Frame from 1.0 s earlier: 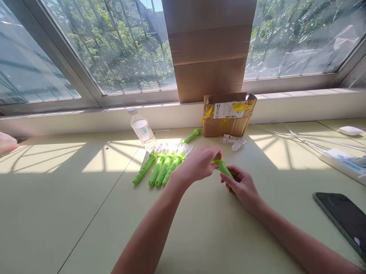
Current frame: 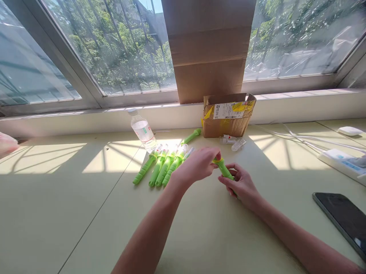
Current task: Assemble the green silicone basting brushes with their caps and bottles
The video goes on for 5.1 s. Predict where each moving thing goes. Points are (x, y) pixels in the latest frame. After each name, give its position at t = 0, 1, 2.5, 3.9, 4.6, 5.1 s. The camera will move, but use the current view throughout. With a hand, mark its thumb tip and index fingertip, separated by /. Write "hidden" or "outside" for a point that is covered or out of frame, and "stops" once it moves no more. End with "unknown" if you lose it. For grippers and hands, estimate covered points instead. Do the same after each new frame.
right hand: (220, 176)/(223, 171) (221, 173)/(221, 177) (221, 175)/(222, 169) (226, 170)/(222, 175) (225, 171)/(222, 173) (222, 172)/(223, 173)

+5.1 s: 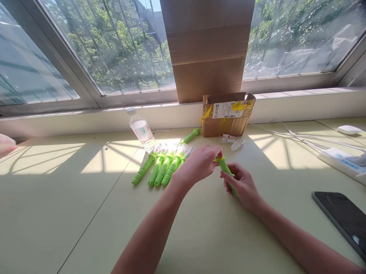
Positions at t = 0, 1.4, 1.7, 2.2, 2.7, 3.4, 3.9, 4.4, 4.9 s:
yellow plastic ring: (220, 159) (219, 161) (220, 161) (221, 161) (225, 156) (223, 157) (221, 158) (218, 163) (217, 166)
small white insert with red dot: hidden hidden hidden hidden hidden (205, 160) (208, 148) (211, 152) (209, 154)
left hand: (219, 162)/(219, 162) (218, 164)/(220, 163) (218, 163)/(218, 163) (218, 162)/(218, 163) (212, 153)/(213, 154) (196, 160)/(203, 160) (203, 147)/(204, 150) (206, 145)/(205, 151) (217, 152)/(211, 150)
right hand: (222, 172)/(223, 173) (221, 174)/(222, 176) (224, 170)/(221, 180) (222, 172)/(223, 174) (229, 165)/(221, 167) (227, 166)/(221, 169) (224, 167)/(223, 176) (220, 174)/(221, 181) (218, 178)/(218, 177)

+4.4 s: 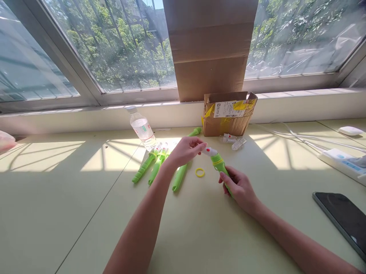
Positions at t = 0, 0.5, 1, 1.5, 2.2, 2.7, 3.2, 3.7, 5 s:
green ribbed handle: (223, 171) (223, 173) (223, 173) (224, 174) (235, 175) (236, 174) (236, 175) (231, 173) (224, 177)
yellow plastic ring: (218, 163) (217, 166) (218, 166) (220, 167) (235, 169) (236, 170) (235, 170) (230, 167) (221, 170)
small white insert with red dot: (212, 151) (210, 153) (210, 151) (211, 151) (234, 153) (236, 153) (235, 153) (226, 151) (214, 158)
clear plastic cap: (239, 143) (239, 143) (239, 143) (239, 143) (239, 143) (239, 143) (226, 137) (212, 131) (212, 154)
left hand: (208, 144)/(206, 150) (218, 151)/(212, 149) (218, 155)/(215, 143) (219, 156)/(213, 148) (226, 149)/(224, 151) unknown
right hand: (221, 173)/(221, 181) (219, 177)/(218, 176) (220, 176)/(220, 177) (220, 177)/(221, 178) (221, 175)/(233, 186) (222, 174)/(230, 186) (222, 174)/(231, 186) (220, 176)/(231, 186) (217, 180)/(230, 187)

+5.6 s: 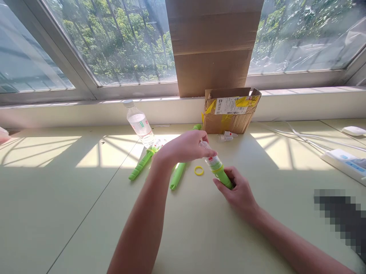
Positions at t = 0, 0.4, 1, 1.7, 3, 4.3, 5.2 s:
left hand: (216, 154)/(206, 150) (216, 154)/(206, 150) (213, 154)/(203, 151) (211, 153)/(204, 149) (225, 130)/(214, 138) (214, 120)/(211, 136) (219, 120)/(216, 140)
right hand: (216, 181)/(220, 177) (217, 181)/(221, 177) (216, 180)/(219, 171) (218, 178)/(219, 172) (220, 177)/(222, 172) (220, 175)/(221, 173) (216, 176)/(228, 183)

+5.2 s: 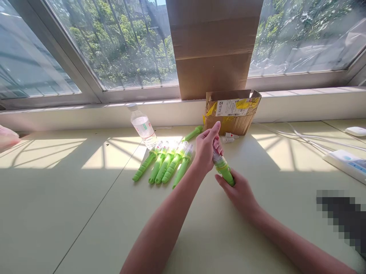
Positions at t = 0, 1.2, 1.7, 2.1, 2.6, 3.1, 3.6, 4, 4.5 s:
left hand: (220, 122)/(217, 141) (217, 126)/(218, 145) (225, 126)/(220, 141) (213, 125)/(217, 145) (225, 126)/(219, 142) (215, 125)/(218, 140) (226, 127)/(216, 147) (224, 126)/(216, 148) (228, 126)/(226, 142)
right hand: (218, 177)/(229, 184) (215, 185)/(230, 191) (222, 175)/(232, 182) (216, 189)/(227, 193) (222, 176)/(231, 182) (215, 185)/(228, 189) (215, 180)/(231, 187) (215, 189)/(227, 196) (212, 188)/(223, 196)

